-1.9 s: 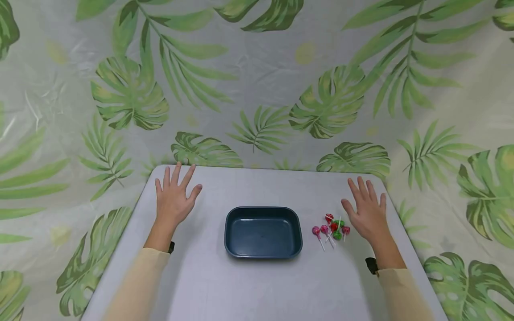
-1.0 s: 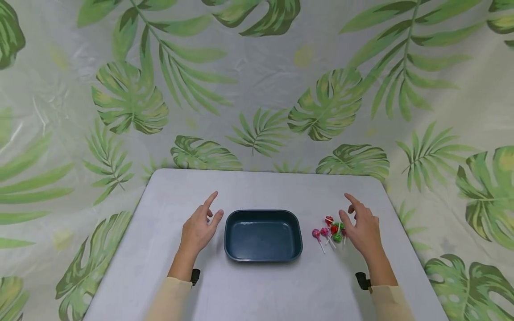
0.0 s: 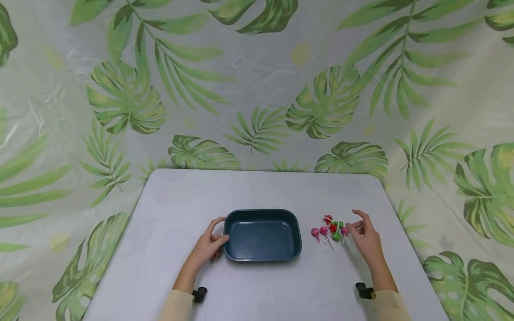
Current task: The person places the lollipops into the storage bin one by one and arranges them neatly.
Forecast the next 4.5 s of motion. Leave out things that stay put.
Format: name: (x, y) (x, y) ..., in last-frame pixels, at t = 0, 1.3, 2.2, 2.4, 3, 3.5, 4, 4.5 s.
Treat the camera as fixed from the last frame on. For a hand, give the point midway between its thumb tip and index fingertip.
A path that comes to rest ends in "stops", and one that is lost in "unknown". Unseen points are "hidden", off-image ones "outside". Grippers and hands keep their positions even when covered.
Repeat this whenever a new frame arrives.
pink lollipop: (345, 232) (345, 232) (346, 231) (345, 230) (324, 219) (301, 214) (284, 216) (265, 221)
right hand: (352, 215) (346, 227) (346, 228) (345, 226) (324, 216) (303, 213) (285, 213) (266, 218)

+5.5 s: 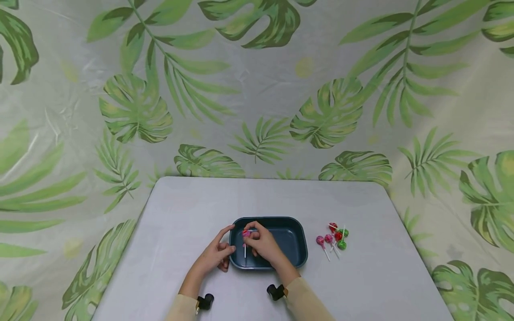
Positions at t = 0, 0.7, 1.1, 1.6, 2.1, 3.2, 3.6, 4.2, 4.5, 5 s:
right hand: (247, 233) (242, 239) (242, 241) (243, 243) (243, 243) (254, 231) (265, 227) (295, 222) (304, 223) (318, 222)

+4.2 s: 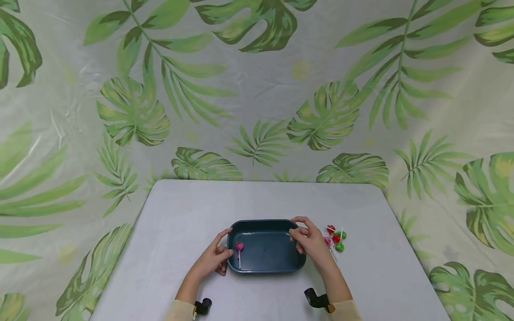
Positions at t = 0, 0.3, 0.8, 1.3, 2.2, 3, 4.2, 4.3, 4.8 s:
right hand: (293, 225) (302, 225) (316, 225) (329, 223) (350, 223) (348, 237) (341, 243) (341, 243) (341, 238)

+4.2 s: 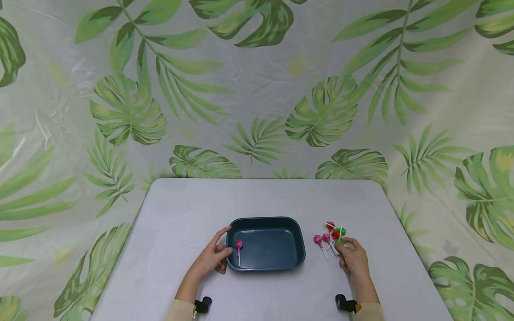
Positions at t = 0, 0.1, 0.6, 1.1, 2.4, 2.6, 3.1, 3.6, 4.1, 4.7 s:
green lollipop: (340, 243) (340, 243) (339, 237) (324, 224) (271, 227) (266, 231) (262, 232) stops
right hand: (341, 240) (341, 240) (340, 235) (326, 222) (274, 226) (268, 230) (265, 232) stops

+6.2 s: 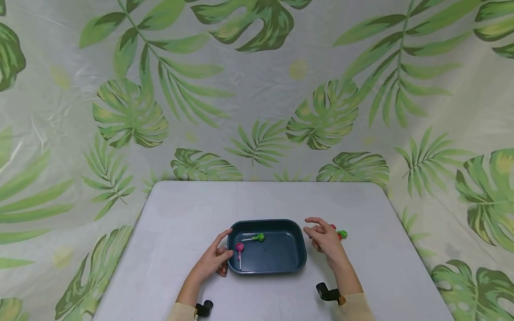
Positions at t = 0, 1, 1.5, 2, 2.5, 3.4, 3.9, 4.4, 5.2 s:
pink lollipop: (319, 243) (319, 243) (319, 243) (319, 243) (319, 243) (320, 236) (310, 231) (295, 231) (266, 237)
right hand: (307, 224) (322, 238) (322, 241) (321, 240) (320, 240) (320, 233) (311, 229) (295, 229) (267, 235)

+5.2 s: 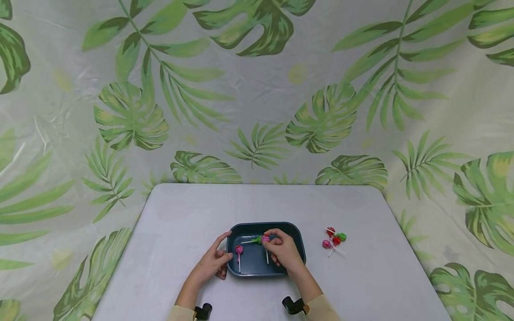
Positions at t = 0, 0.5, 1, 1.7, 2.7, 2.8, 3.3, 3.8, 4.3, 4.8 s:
pink lollipop: (265, 239) (254, 244) (249, 246) (247, 248) stops
right hand: (267, 237) (256, 241) (250, 244) (249, 247) (250, 242) (251, 241) (258, 234) (274, 225) (308, 220) (329, 219)

